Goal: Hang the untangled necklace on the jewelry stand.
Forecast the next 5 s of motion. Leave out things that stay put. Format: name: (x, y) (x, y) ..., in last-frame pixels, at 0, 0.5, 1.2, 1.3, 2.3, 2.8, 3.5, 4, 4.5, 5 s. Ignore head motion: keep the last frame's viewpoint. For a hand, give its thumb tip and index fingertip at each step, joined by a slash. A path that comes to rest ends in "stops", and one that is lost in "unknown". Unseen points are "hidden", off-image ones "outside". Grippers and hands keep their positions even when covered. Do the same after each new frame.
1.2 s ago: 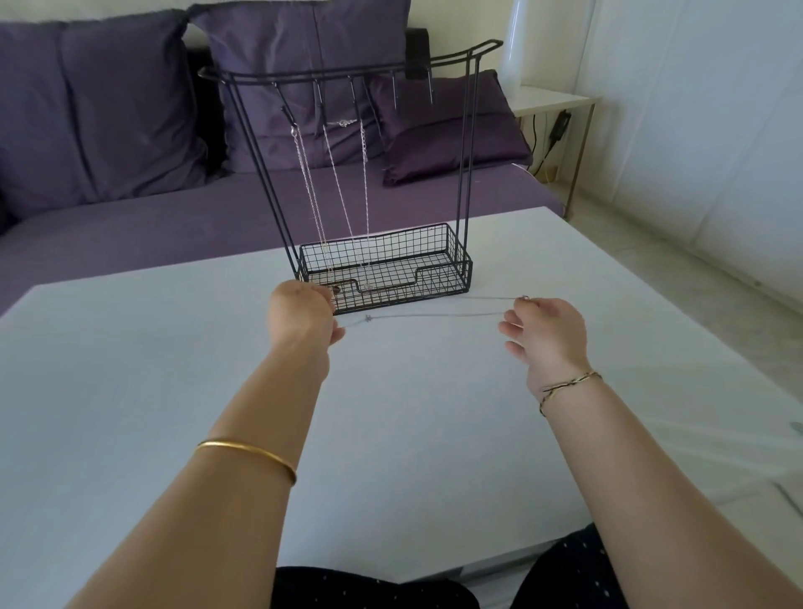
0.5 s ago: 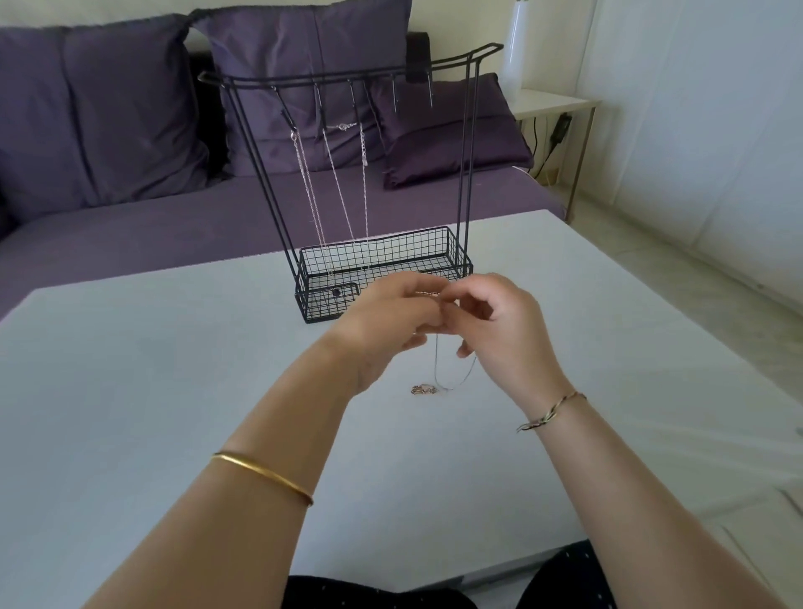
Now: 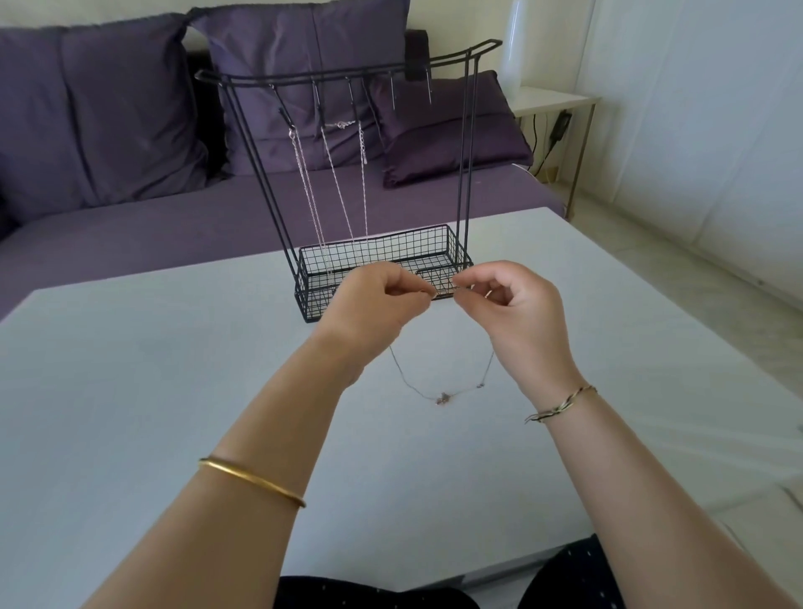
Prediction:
thin chain necklace with small charms: (442, 358) (449, 355) (440, 347) (443, 343) (443, 150) (420, 134) (420, 163) (418, 167) stops
left hand: (425, 295)/(437, 294) (413, 279)/(427, 277) (405, 258)/(413, 263) (407, 256)/(414, 263) (392, 64)/(400, 76) (359, 51)/(361, 60) (371, 119)/(375, 121) (365, 125)/(368, 125) (365, 127)/(368, 124) (371, 138)/(370, 143)
right hand: (457, 289)/(452, 279) (479, 281)/(468, 281) (458, 271)/(454, 280) (467, 270)/(467, 280) (485, 74)/(480, 92) (470, 61)/(459, 84) (467, 128)/(454, 137) (467, 126)/(453, 130) (456, 115)/(447, 125) (451, 137)/(437, 146)

